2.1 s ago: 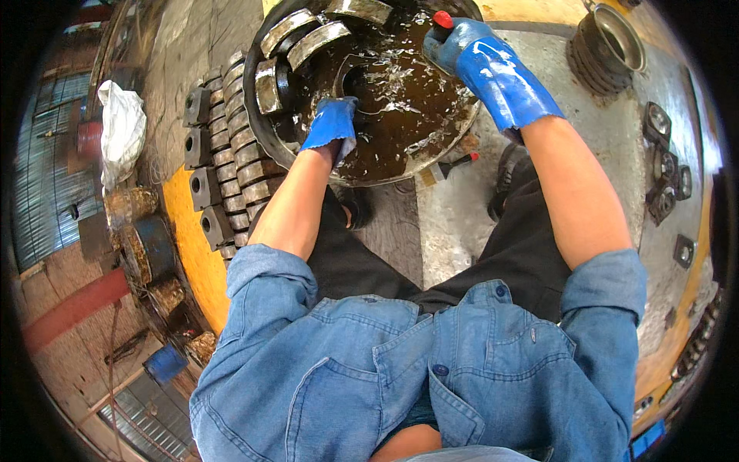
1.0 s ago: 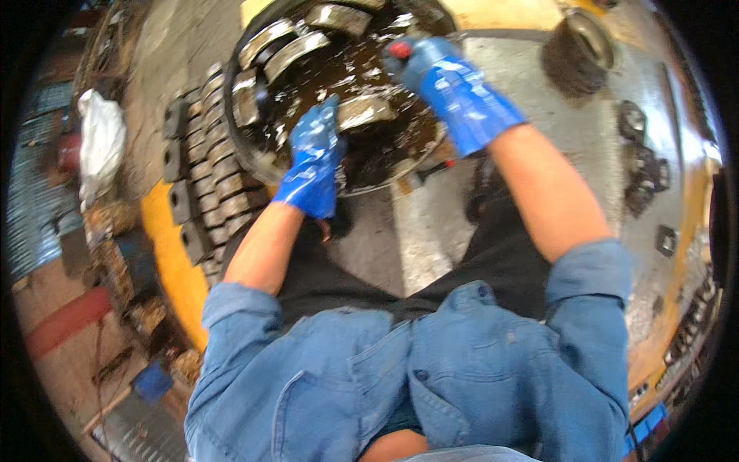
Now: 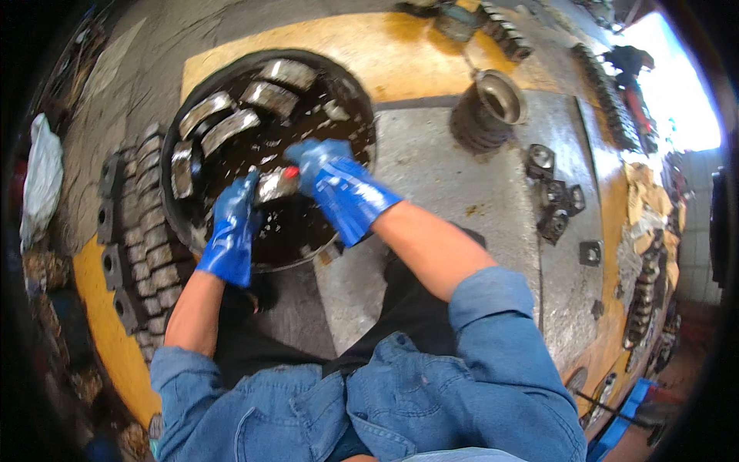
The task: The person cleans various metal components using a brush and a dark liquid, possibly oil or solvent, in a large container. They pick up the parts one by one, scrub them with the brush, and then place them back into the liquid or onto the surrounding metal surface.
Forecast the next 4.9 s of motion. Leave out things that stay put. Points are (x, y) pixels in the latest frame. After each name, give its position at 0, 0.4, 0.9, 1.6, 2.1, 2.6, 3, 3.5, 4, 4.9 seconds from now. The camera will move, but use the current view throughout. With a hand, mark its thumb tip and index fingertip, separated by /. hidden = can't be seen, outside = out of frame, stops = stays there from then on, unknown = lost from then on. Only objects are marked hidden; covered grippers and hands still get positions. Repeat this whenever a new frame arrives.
curved metal bearing cap with bolt holes: (274, 186) (286, 176) (314, 141) (292, 174) (276, 190) (294, 172) (290, 180) (294, 173) (287, 174) (265, 206)
paintbrush with red-tipped black handle: (296, 169) (323, 150) (341, 124) (337, 112) (290, 153) (250, 213) (316, 134) (322, 136) (317, 132) (330, 108)
left hand: (251, 206)/(255, 173) (261, 177)/(268, 161) (335, 145)/(328, 148) (278, 207)/(267, 170) (278, 218)/(258, 181) (265, 234)/(257, 196) (290, 222)/(268, 175) (294, 213)/(269, 168) (284, 219)/(265, 170) (262, 181)/(265, 185)
right hand: (300, 177)/(295, 159) (323, 153)/(316, 139) (341, 126)/(339, 112) (330, 100)/(321, 102) (285, 161)/(288, 148) (240, 219)/(248, 211) (304, 139)/(314, 136) (319, 134)/(324, 137) (315, 133)/(318, 129) (330, 95)/(338, 107)

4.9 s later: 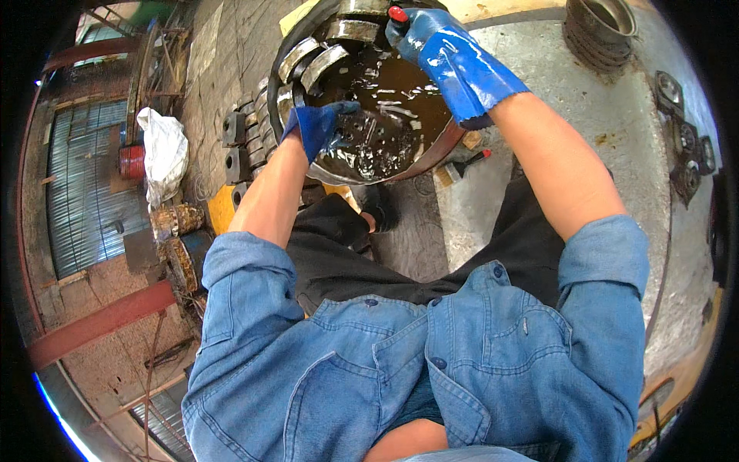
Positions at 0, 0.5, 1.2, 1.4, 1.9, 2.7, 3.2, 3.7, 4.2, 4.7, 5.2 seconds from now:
curved metal bearing cap with bolt holes: (363, 127) (355, 119) (354, 96) (351, 103) (344, 94) (352, 87) (353, 82) (356, 83) (357, 82) (358, 80) (351, 86)
paintbrush with red-tipped black handle: (398, 25) (394, 38) (392, 56) (384, 69) (391, 64) (359, 88) (360, 84) (368, 82) (367, 84) (365, 71) (349, 90)
left hand: (354, 104)/(361, 108) (325, 108)/(337, 104) (326, 96)/(326, 99) (323, 92)/(333, 102) (332, 104)/(329, 98) (361, 107)/(337, 100) (363, 106)/(337, 97) (358, 106)/(339, 93) (360, 107)/(339, 88) stops
right hand: (396, 13)/(404, 22) (386, 42)/(393, 33) (382, 62)/(380, 60) (375, 72)/(374, 69) (381, 69)/(377, 65) (360, 89)/(345, 83) (368, 85)/(347, 82) (376, 81)/(351, 78) (381, 81)/(352, 82) (370, 74)/(348, 74) (361, 87)/(336, 87)

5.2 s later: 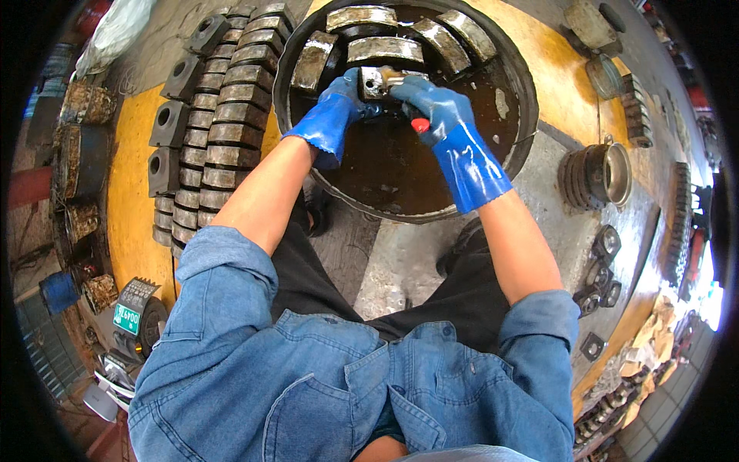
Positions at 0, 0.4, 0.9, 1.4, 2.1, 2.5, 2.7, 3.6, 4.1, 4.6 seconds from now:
curved metal bearing cap with bolt holes: (382, 84) (393, 86) (386, 85) (385, 82) (390, 85) (398, 86) (391, 86) (391, 85) (383, 85) (393, 83)
paintbrush with red-tipped black handle: (405, 102) (446, 85) (421, 96) (412, 98) (412, 103) (463, 98) (439, 102) (425, 96) (395, 100) (387, 109)
right hand: (418, 107)/(397, 89) (446, 94)/(438, 78) (424, 100)/(414, 82) (408, 102)/(395, 86) (420, 101)/(408, 86) (450, 101)/(446, 89) (436, 101)/(428, 87) (423, 95)/(417, 81) (400, 101)/(388, 89) (397, 107)/(381, 94)

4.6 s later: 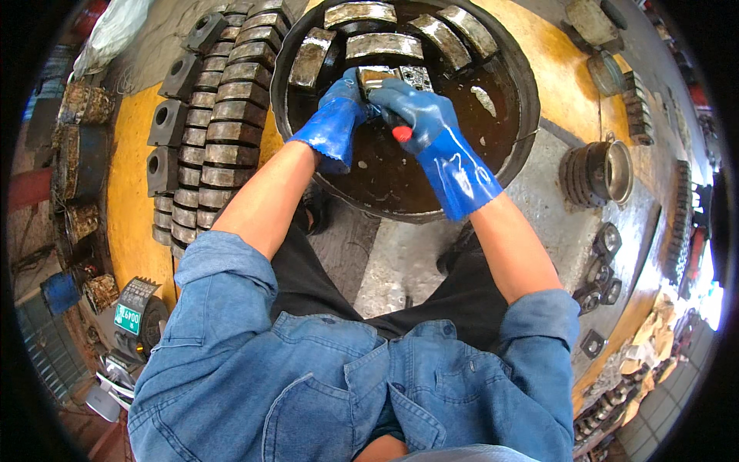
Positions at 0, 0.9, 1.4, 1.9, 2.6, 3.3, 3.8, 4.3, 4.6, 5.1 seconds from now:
paintbrush with red-tipped black handle: (388, 107) (441, 77) (434, 78) (410, 81) (466, 82) (413, 65) (420, 59) (423, 73) (420, 78) (395, 101)
left hand: (389, 109)/(366, 71) (382, 106)/(359, 73) (377, 107)/(356, 73) (383, 108)/(359, 74) (382, 109)/(358, 74) (381, 109)/(354, 73) (375, 110)/(349, 74) (381, 108)/(358, 72) stops
right hand: (397, 105)/(382, 93) (449, 89)/(443, 77) (436, 73)/(430, 63) (389, 84)/(382, 73) (468, 93)/(468, 89) (440, 57)/(440, 63) (415, 60)/(416, 61) (407, 73)/(408, 62) (405, 79)/(401, 67) (393, 105)/(384, 89)

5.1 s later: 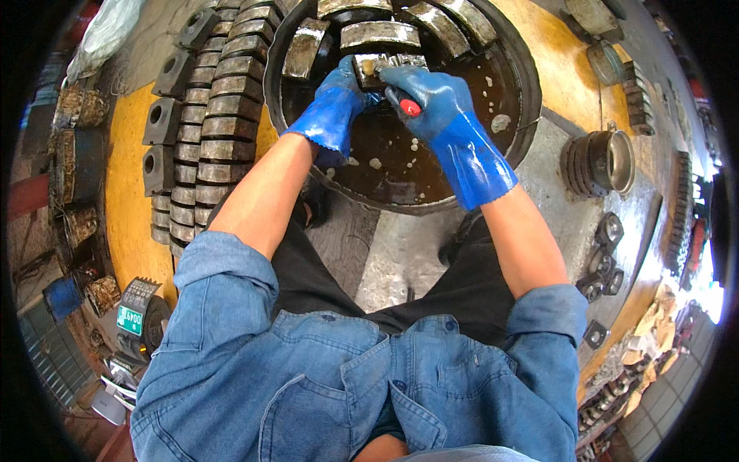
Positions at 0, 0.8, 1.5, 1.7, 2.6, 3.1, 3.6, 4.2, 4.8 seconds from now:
paintbrush with red-tipped black handle: (391, 90) (451, 77) (431, 80) (426, 88) (439, 76) (424, 95) (434, 81) (413, 92) (403, 105)
left hand: (378, 98)/(350, 61) (380, 96)/(355, 62) (385, 99)/(357, 60) (377, 95)/(353, 60) (379, 97)/(353, 58) (373, 97)/(354, 58) (360, 102)/(344, 61) (366, 97)/(353, 58) (365, 96)/(353, 59)
right hand: (389, 94)/(380, 77) (447, 77)/(447, 65) (430, 87)/(424, 71) (426, 90)/(420, 73) (437, 80)/(433, 63) (432, 96)/(419, 75) (436, 81)/(428, 65) (419, 92)/(411, 77) (417, 122)/(394, 107)

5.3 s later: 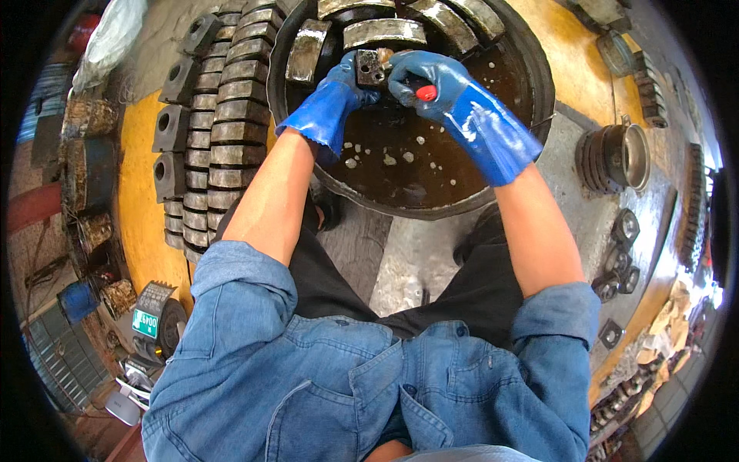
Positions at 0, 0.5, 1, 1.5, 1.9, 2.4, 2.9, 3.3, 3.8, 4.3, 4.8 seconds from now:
curved metal bearing cap with bolt holes: (378, 69) (388, 72) (391, 72) (382, 72) hidden hidden hidden hidden (388, 74) (393, 73) (409, 71)
paintbrush with red-tipped black handle: (408, 77) (425, 68) (472, 75) (436, 53) (446, 55) (444, 43) (423, 72) (407, 58) (422, 49) (457, 55) (509, 63)
right hand: (410, 94)/(398, 86) (412, 74)/(412, 67) (470, 78)/(469, 76) (443, 47)/(446, 45) (450, 44)/(454, 42) (438, 39)/(444, 40) (423, 57)/(430, 60) (418, 53)/(422, 53) (417, 34)/(415, 32) (459, 47)/(455, 48) (511, 65)/(507, 66)

